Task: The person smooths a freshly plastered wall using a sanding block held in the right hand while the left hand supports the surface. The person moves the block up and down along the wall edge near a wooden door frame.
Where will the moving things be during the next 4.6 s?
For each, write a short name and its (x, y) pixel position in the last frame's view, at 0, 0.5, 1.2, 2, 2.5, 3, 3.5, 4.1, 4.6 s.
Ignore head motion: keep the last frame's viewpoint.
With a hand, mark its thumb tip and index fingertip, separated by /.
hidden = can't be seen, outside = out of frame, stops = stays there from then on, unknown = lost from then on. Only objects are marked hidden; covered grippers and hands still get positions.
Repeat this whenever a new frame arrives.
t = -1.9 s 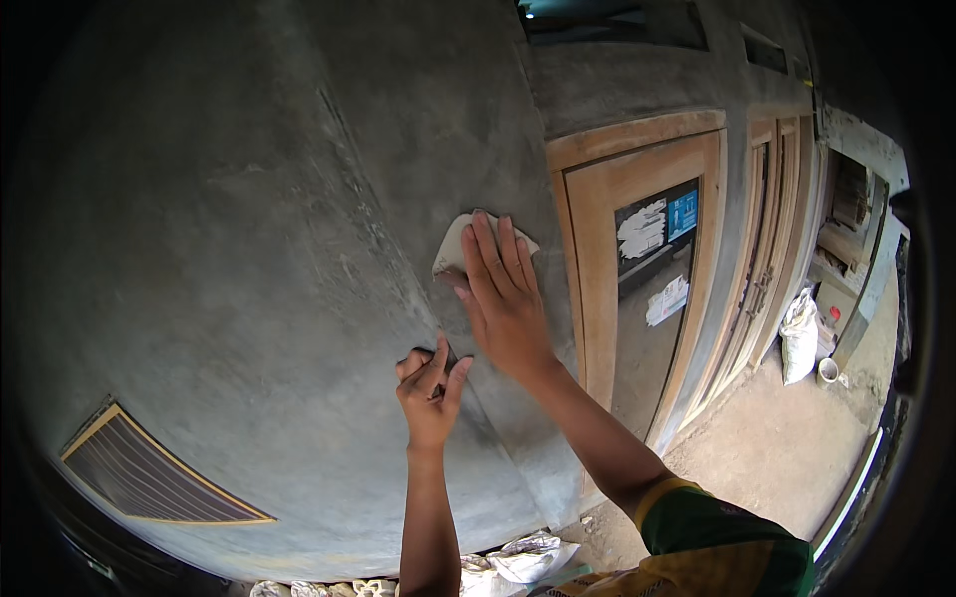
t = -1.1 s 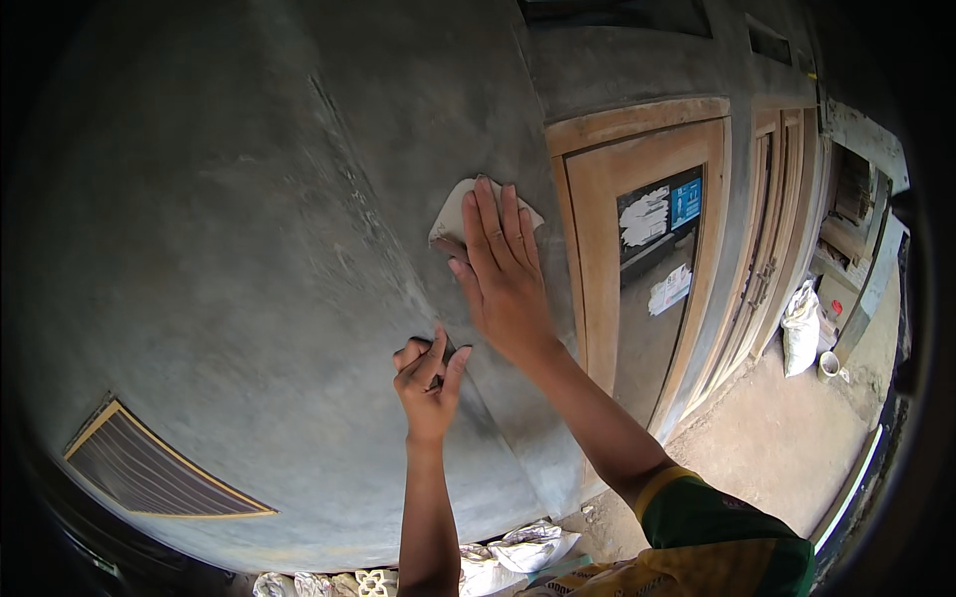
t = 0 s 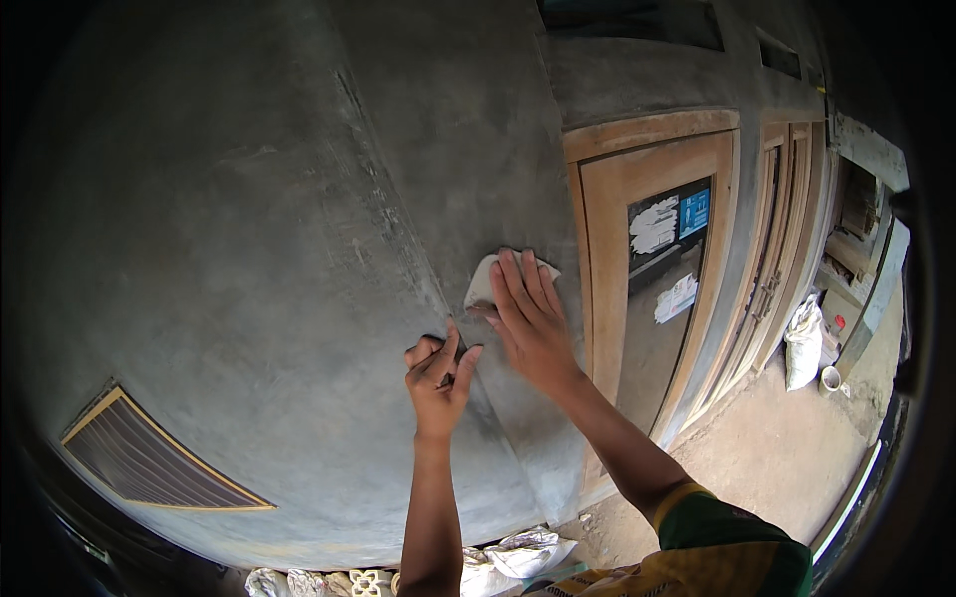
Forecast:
off-white sanding pad: (508, 284) (480, 237) (538, 255) (562, 186) (551, 173) (526, 139) (522, 109) (488, 185) (503, 124)
right hand: (477, 314)/(481, 260) (469, 295)/(469, 233) (497, 271)/(503, 213) (531, 207)/(539, 147) (516, 191)/(525, 129) (505, 180)/(513, 113) (483, 172)/(516, 110) (445, 201)/(484, 124) (453, 185)/(500, 104)

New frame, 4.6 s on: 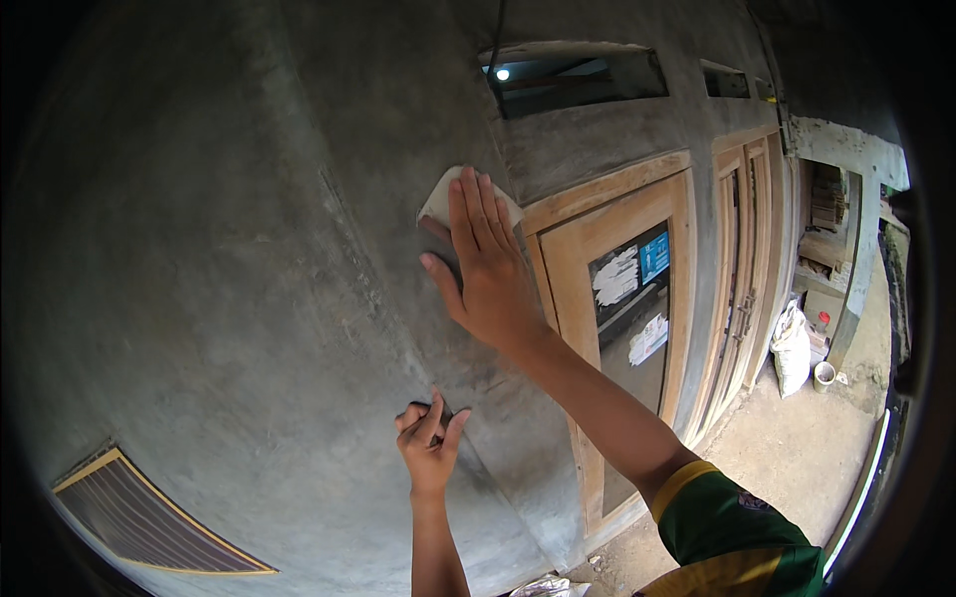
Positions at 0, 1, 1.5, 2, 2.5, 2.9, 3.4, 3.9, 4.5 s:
off-white sanding pad: (466, 209) (466, 162) (486, 158) (487, 159) (480, 126) (492, 136) (472, 118) (458, 99) (482, 145)
left hand: (466, 414)/(441, 390) (466, 416)/(440, 392) (466, 415)/(440, 391) (464, 402)/(430, 376) (450, 394)/(422, 374) stops
right hand: (426, 267)/(462, 191) (442, 221)/(462, 158) (456, 194)/(472, 132) (458, 188)/(464, 130) (455, 159)/(456, 96) (467, 159)/(464, 100) (461, 167)/(459, 106) (460, 163)/(457, 103) (461, 177)/(457, 116)

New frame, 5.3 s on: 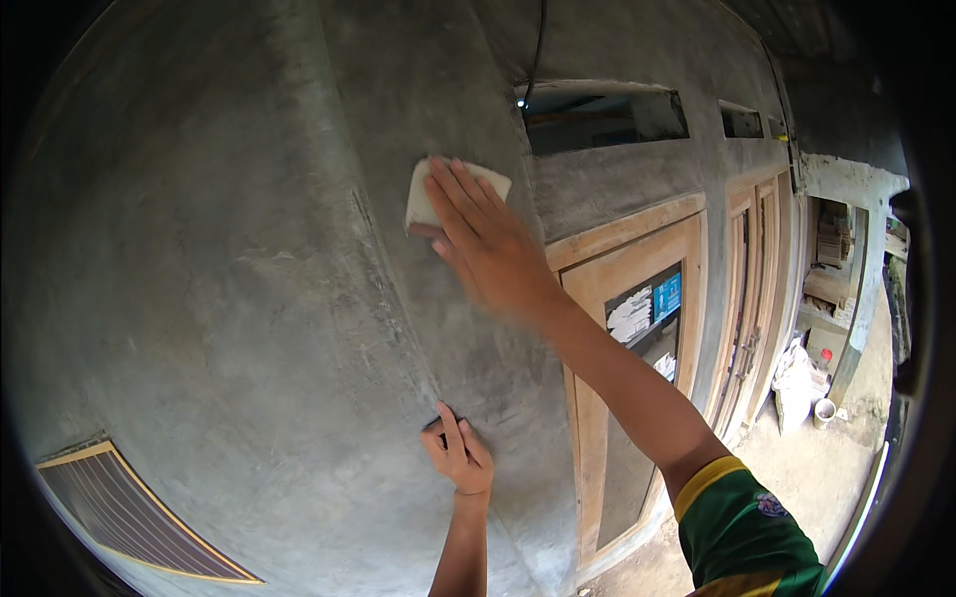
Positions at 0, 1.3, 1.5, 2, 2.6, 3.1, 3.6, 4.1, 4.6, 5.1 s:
off-white sanding pad: (454, 197) (429, 225) (463, 168) (474, 173) (480, 236) (506, 175) (503, 137) (494, 102) (497, 196) (516, 275)
right hand: (439, 250)/(436, 182) (363, 265)/(431, 176) (377, 244)/(461, 160) (401, 256)/(475, 175) (411, 269)/(478, 184) (445, 239)/(499, 149) (468, 226)/(503, 138) (445, 182)/(485, 78) (461, 279)/(480, 175) (477, 332)/(487, 241)

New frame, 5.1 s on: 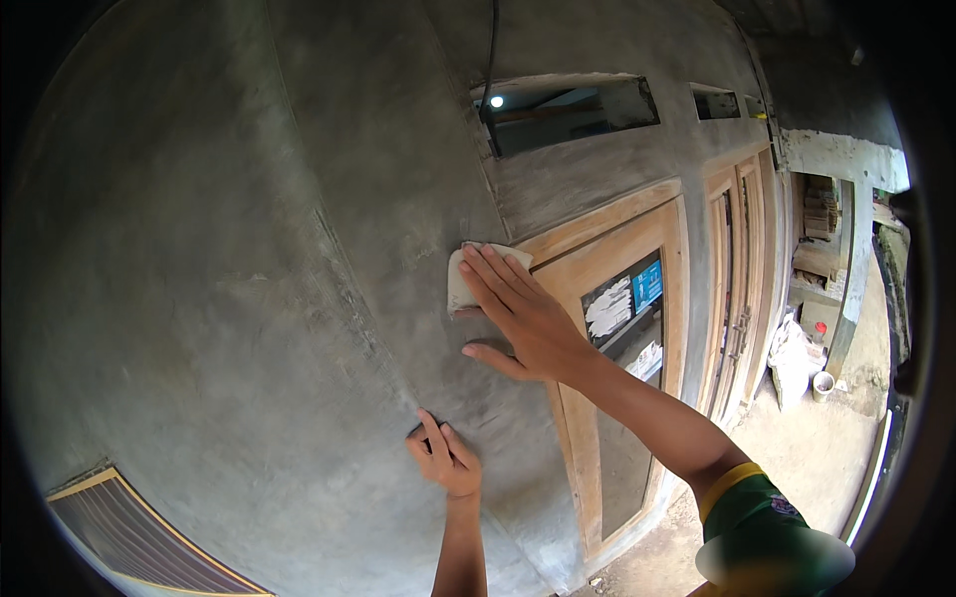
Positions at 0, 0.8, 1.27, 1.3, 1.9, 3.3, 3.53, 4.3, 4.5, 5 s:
off-white sanding pad: (485, 278) (496, 273) (480, 284) (480, 285) (405, 245) (432, 318) (422, 317) (422, 344) (440, 308) (464, 398)
left hand: (442, 429)/(418, 408) (444, 419)/(423, 397) (455, 427)/(435, 407) (456, 427)/(436, 408) (459, 428)/(441, 407) (463, 448)/(459, 430) (463, 448)/(461, 431) (459, 449)/(460, 437) (463, 449)/(460, 434) (430, 455)/(435, 423)
right hand: (451, 337)/(453, 247) (467, 339)/(470, 248) (445, 341)/(450, 247) (445, 341)/(450, 247) (410, 320)/(400, 250) (397, 379)/(425, 302) (381, 369)/(419, 295) (369, 382)/(420, 304) (391, 378)/(444, 307) (427, 413)/(462, 350)

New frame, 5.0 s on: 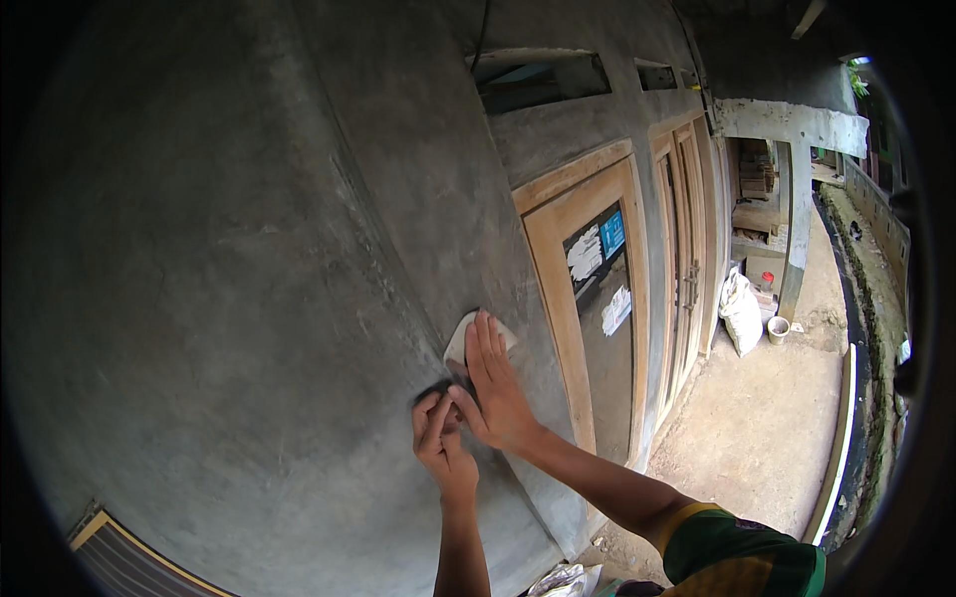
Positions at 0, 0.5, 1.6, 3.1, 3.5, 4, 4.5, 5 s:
off-white sanding pad: (478, 343) (501, 347) (496, 306) (485, 370) (477, 382) (488, 346) (504, 363) (516, 381)
left hand: (448, 414)/(446, 381) (449, 417)/(420, 370) (471, 414)/(445, 374) (440, 426)/(444, 372) (421, 429)/(438, 375) (415, 432)/(435, 371) (424, 432)/(436, 370) (431, 433)/(434, 373)
right hand: (443, 366)/(470, 296) (469, 370)/(480, 311) (484, 353)/(479, 292) (472, 408)/(475, 355) (461, 417)/(467, 363) (468, 408)/(488, 351) (478, 413)/(505, 354) (490, 413)/(491, 358)

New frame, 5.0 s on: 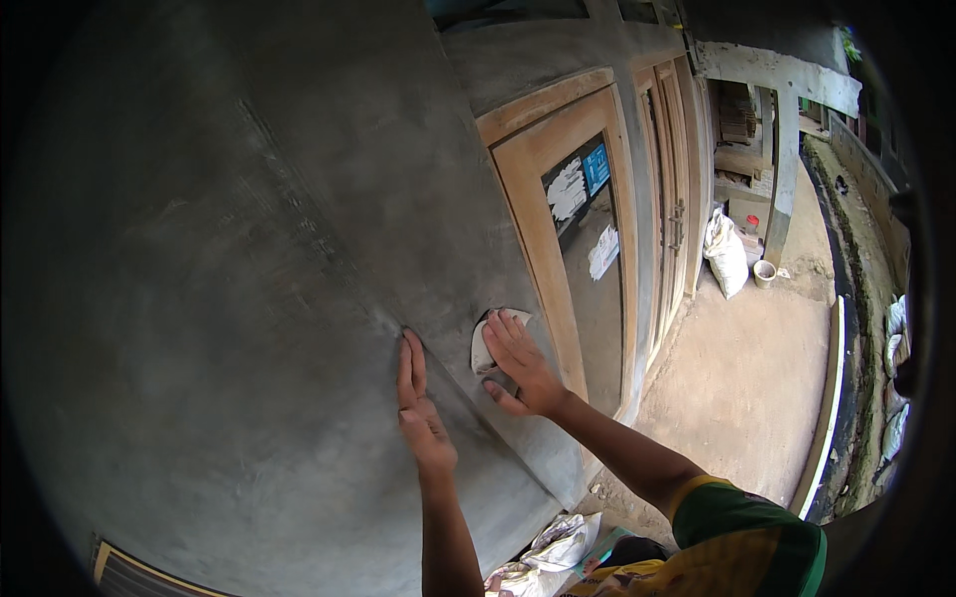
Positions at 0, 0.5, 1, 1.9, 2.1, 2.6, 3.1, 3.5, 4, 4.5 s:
off-white sanding pad: (497, 340) (482, 326) (460, 310) (485, 364) (494, 332) (512, 303) (513, 326) (514, 311) (515, 294) (487, 272)
left hand: (402, 415)/(402, 340) (423, 407)/(405, 342) (425, 405)/(407, 342) unknown
right hand: (471, 379)/(466, 316) (476, 376)/(469, 314) (474, 371)/(465, 305) (479, 409)/(474, 353) (483, 388)/(492, 324) (491, 371)/(515, 309) (500, 358)/(501, 312) (499, 346)/(497, 297) (492, 329)/(488, 276) (487, 316)/(481, 264)

